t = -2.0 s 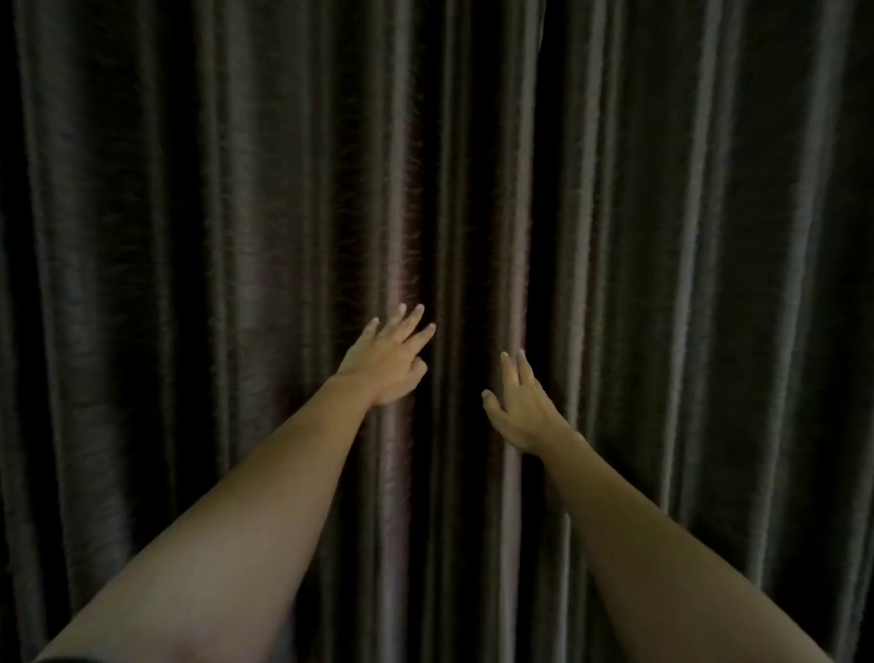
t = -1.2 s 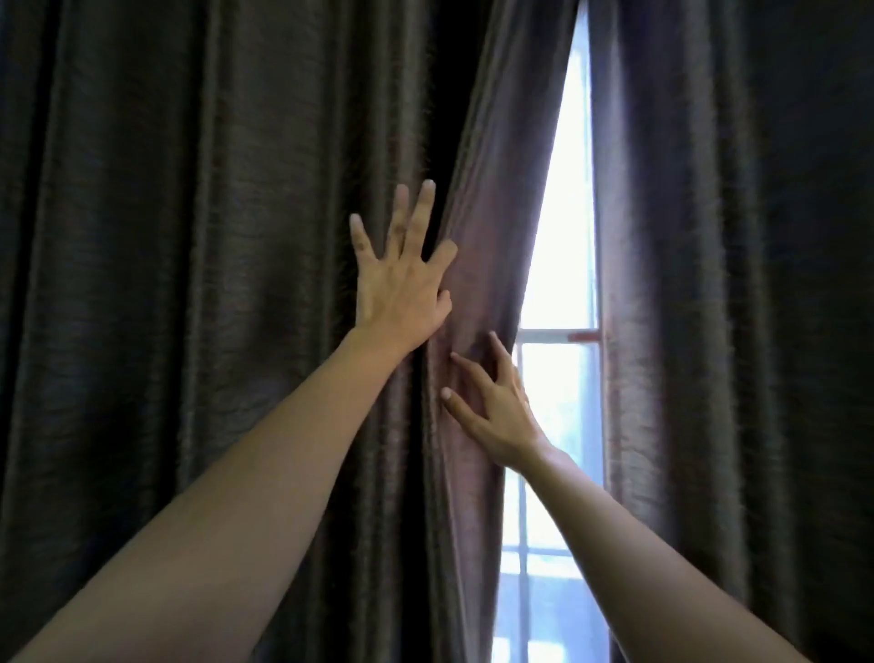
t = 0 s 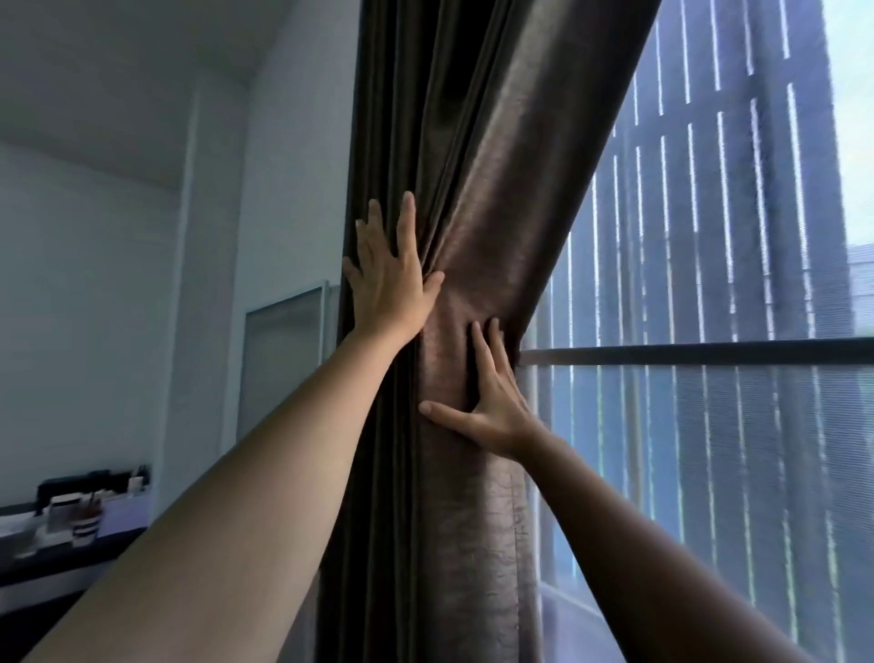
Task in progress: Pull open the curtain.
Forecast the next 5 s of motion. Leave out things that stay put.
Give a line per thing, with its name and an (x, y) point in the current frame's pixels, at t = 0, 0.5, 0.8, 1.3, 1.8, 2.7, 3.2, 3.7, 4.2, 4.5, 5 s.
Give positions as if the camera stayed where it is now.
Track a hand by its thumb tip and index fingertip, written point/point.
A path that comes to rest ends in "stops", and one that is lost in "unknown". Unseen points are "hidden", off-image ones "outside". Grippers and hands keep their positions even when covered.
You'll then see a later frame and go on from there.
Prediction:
brown curtain panel: (437, 328) (398, 320) (392, 332) (382, 346) (384, 352) (493, 491) hidden hidden hidden hidden hidden
left hand: (439, 272)/(400, 194) (369, 315)/(345, 295) (359, 346)/(355, 342) (347, 361)/(347, 348) (367, 388)/(356, 321) outside unknown
right hand: (418, 409)/(475, 316) (372, 384)/(399, 337) (390, 355)/(405, 330) (374, 303)/(387, 272) (402, 311)/(412, 271) unknown

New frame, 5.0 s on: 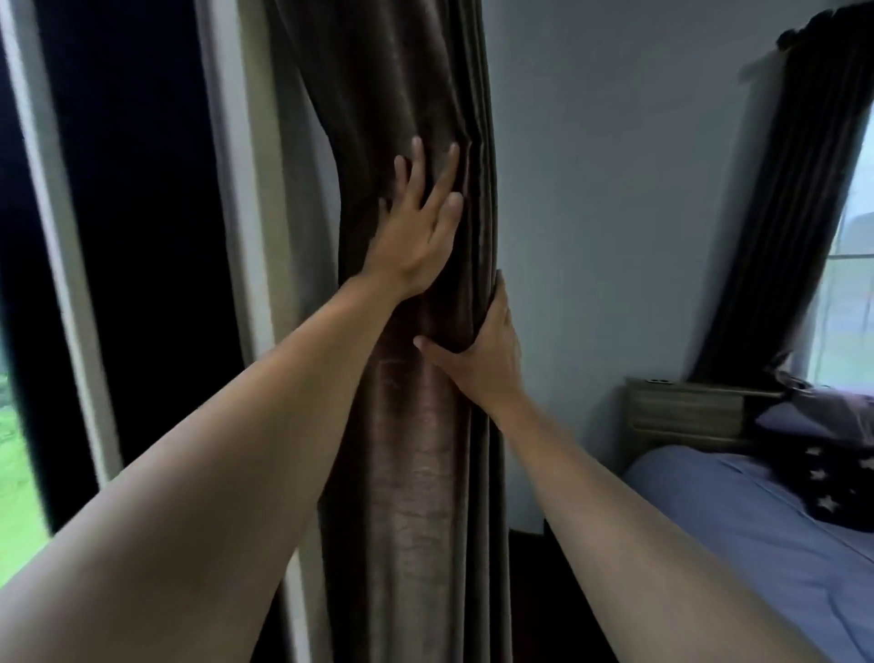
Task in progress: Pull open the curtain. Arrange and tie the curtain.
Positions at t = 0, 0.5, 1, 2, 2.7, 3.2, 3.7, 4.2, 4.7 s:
brown curtain panel: (421, 328) (445, 317) (465, 288) (642, 395) (620, 405) (590, 449) (516, 492) (503, 540) (494, 554)
left hand: (457, 192)/(449, 144) (472, 190)/(469, 153) (486, 199)/(456, 159) (460, 298)/(304, 275) (149, 316)/(240, 329) (179, 377)/(74, 319) (303, 556)/(331, 561) (323, 584)/(331, 589) (375, 561)/(371, 577)
right hand: (411, 337)/(495, 267) (451, 340)/(498, 260) (460, 339)/(496, 258) (515, 359)/(482, 340) (467, 277)/(408, 257) (386, 501)/(308, 439) outside/(370, 653) outside outside

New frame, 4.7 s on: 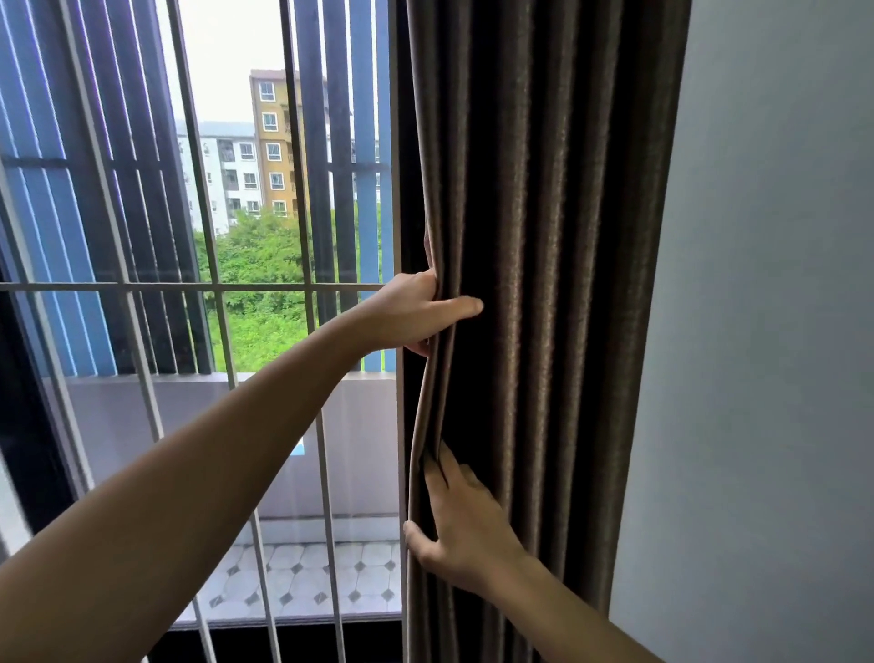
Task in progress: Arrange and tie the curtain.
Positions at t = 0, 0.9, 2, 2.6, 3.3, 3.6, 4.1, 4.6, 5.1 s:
brown curtain panel: (533, 328) (534, 357) (536, 361) (537, 357) (539, 350) (539, 353) (542, 367) (557, 375) (533, 371)
left hand: (471, 300)/(469, 313) (438, 325)/(436, 337) (453, 331)/(442, 347) (453, 332)/(434, 350) (476, 333)/(476, 349) (480, 334)/(479, 351) (480, 331)/(481, 350) (510, 337)/(501, 344) (506, 337)/(503, 338)
right hand: (401, 519)/(417, 436) (428, 478)/(434, 418) (497, 369)/(504, 322) (463, 496)/(449, 427) (502, 415)/(499, 371) (492, 417)/(502, 355) (479, 477)/(480, 410) (482, 505)/(466, 448) (581, 357)/(586, 301)

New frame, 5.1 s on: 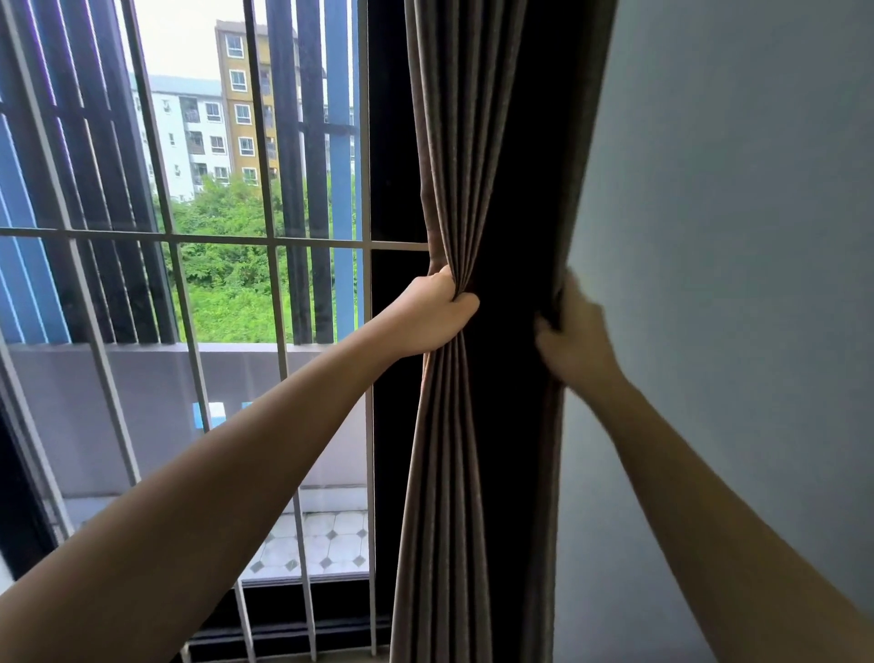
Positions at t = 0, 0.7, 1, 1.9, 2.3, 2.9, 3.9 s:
brown curtain panel: (498, 328) (473, 326) (471, 330) (465, 291) (461, 309) (483, 315) (672, 351)
brown fabric tieback strap: hidden (516, 555) (516, 555) (516, 555) (516, 555) hidden (527, 532)
left hand: (472, 294)/(469, 296) (471, 294)/(470, 293) (498, 300)/(481, 296) (446, 305)/(461, 299) (443, 300)/(434, 303) (478, 317)/(491, 309) (523, 466)/(520, 466)
right hand: (545, 315)/(552, 260) (472, 415)/(460, 391) (444, 444)/(436, 376) (523, 261)/(456, 274) (496, 281)/(443, 280) (423, 377)/(442, 350) (641, 370)/(644, 354)

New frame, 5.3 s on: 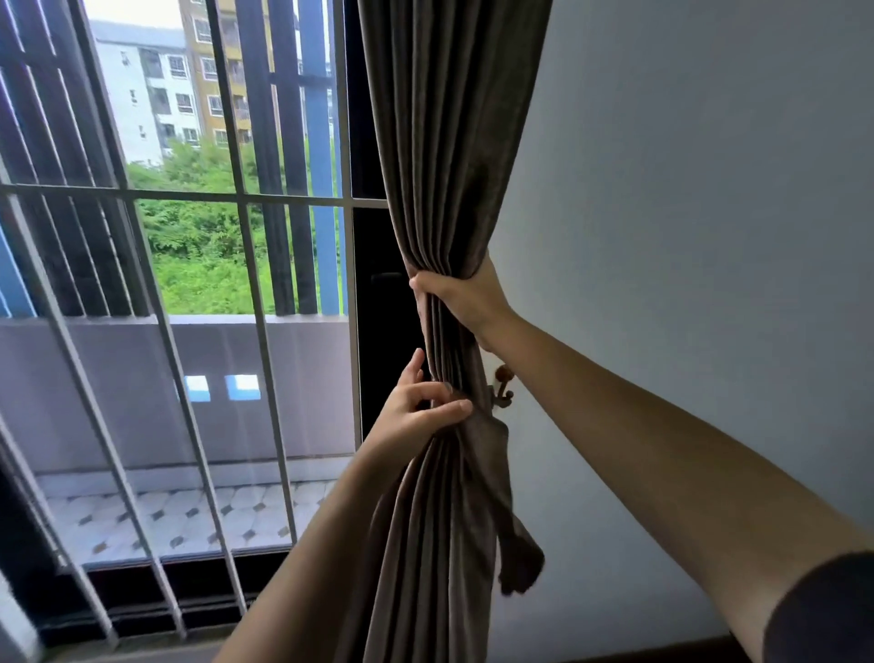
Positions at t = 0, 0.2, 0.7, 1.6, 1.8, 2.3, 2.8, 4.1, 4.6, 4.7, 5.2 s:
brown fabric tieback strap: (492, 472) (500, 474) (523, 475) (493, 407) (492, 395) (459, 426) (458, 429) (452, 419) (449, 421) (447, 420) (439, 410)
left hand: (471, 416)/(467, 422) (470, 414)/(473, 412) (490, 388)/(427, 369) (474, 368)/(430, 360) (475, 373)/(434, 357) (441, 397)/(446, 355) (453, 389)/(445, 376) (412, 332)/(408, 336) (424, 356)/(428, 350) (421, 361)/(421, 355) (414, 378)/(407, 364)
right hand: (410, 281)/(437, 243) (409, 270)/(431, 243) (405, 267)/(428, 248) (493, 379)/(481, 357) (483, 354)/(485, 345) (449, 416)/(447, 362) (450, 417)/(443, 369) (444, 405)/(450, 351) (444, 403)/(452, 346) (441, 404)/(451, 350) (440, 401)/(452, 356)

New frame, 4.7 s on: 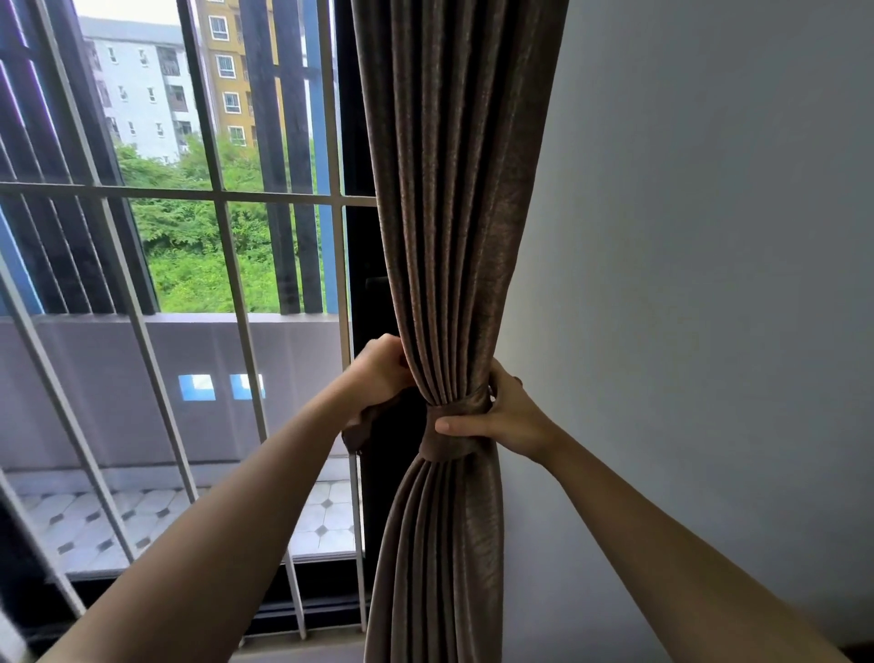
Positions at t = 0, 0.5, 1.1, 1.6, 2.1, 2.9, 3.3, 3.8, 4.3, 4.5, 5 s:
brown curtain panel: (448, 328) (448, 326) (443, 330) (446, 334) (445, 335) (441, 334) (442, 336) (434, 344) (436, 349) (438, 346) (442, 341)
brown fabric tieback strap: (447, 439) (438, 428) (431, 417) (437, 427) (452, 432) (472, 419) (460, 414) stops
left hand: (419, 374)/(419, 367) (411, 393)/(404, 377) (381, 392)/(368, 390) (405, 452)/(381, 464) (461, 443)/(440, 463) (451, 416)/(442, 397) (444, 406)/(437, 385) (425, 402)/(419, 385) (430, 403)/(424, 386) (432, 404)/(427, 386) (435, 407)/(431, 388)
right hand: (439, 425)/(452, 363) (438, 422)/(453, 370) (430, 411)/(462, 360) (433, 411)/(470, 366) (485, 420)/(472, 398) (491, 434)/(475, 391) (489, 398)/(496, 398) (524, 402)/(515, 387) (522, 398)/(518, 387) (522, 401)/(517, 393) (517, 417)/(509, 401)

